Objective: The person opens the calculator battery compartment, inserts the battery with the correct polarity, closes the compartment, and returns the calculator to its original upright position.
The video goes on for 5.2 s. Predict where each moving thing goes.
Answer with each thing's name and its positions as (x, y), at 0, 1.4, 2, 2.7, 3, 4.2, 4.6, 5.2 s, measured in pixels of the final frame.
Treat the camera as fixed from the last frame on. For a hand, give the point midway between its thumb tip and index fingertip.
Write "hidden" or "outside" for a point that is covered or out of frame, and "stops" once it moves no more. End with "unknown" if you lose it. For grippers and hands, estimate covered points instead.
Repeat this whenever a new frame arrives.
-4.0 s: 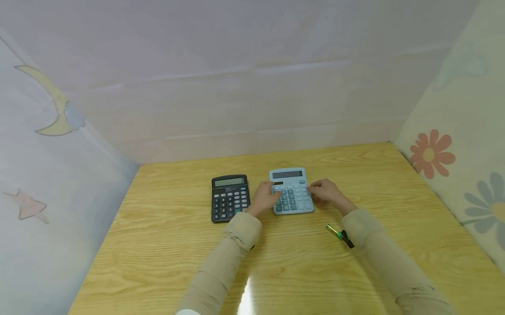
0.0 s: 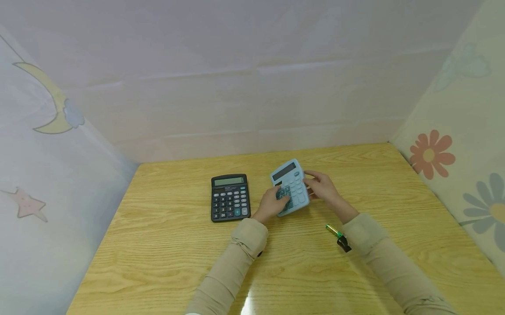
right hand: (311, 176) (305, 172) (302, 175) (295, 180) (294, 179) (298, 177) (300, 178) (299, 182)

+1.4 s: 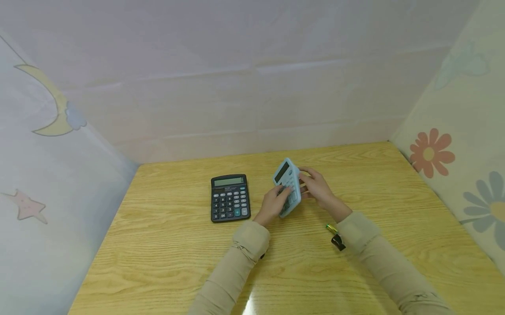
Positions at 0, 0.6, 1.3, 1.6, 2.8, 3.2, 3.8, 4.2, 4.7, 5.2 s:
left hand: (295, 187) (294, 185) (293, 184) (292, 184) (296, 185) (295, 186) (287, 184) (282, 185) (278, 187) (276, 188)
right hand: (304, 172) (302, 175) (294, 180) (294, 179) (298, 177) (299, 178) (299, 182) (298, 184) stops

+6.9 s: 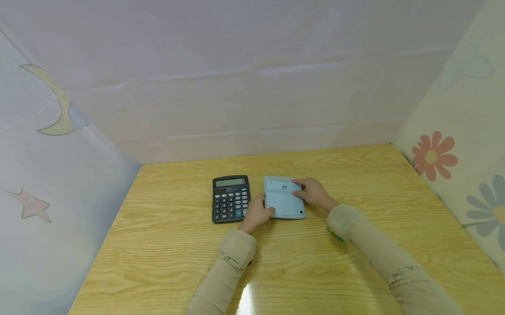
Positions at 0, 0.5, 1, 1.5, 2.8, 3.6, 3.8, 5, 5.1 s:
light blue battery cover: (282, 182) (281, 184) (281, 184) (281, 184) (278, 183) (278, 181) (278, 180) (289, 177) (290, 177)
left hand: (276, 201) (276, 206) (277, 212) stops
right hand: (299, 188) (298, 188) (298, 187) (297, 187) (288, 189) (288, 186) (289, 185) (299, 174) (302, 174)

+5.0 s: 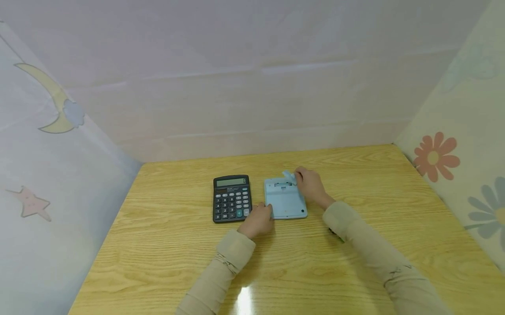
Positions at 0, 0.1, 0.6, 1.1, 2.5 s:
light blue battery cover: (290, 177) (291, 177) (300, 177) (309, 179) hidden
right hand: (300, 174) (303, 174) (311, 174) (321, 176) unknown

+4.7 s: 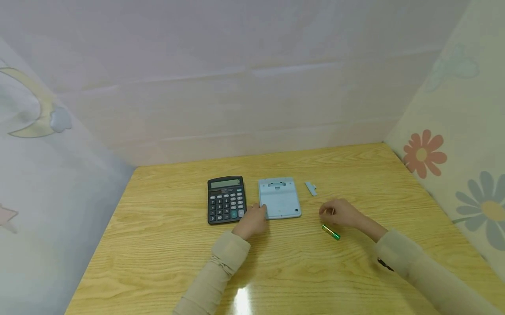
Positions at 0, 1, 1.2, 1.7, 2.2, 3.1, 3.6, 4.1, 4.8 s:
green and gold battery: (331, 232) (327, 228) (326, 226) (322, 217) (313, 210) (301, 190) (293, 179) (285, 176) (277, 180)
right hand: (325, 218) (329, 230) (328, 228) (323, 221) (314, 212) (301, 193) (293, 181) (285, 177) (277, 180)

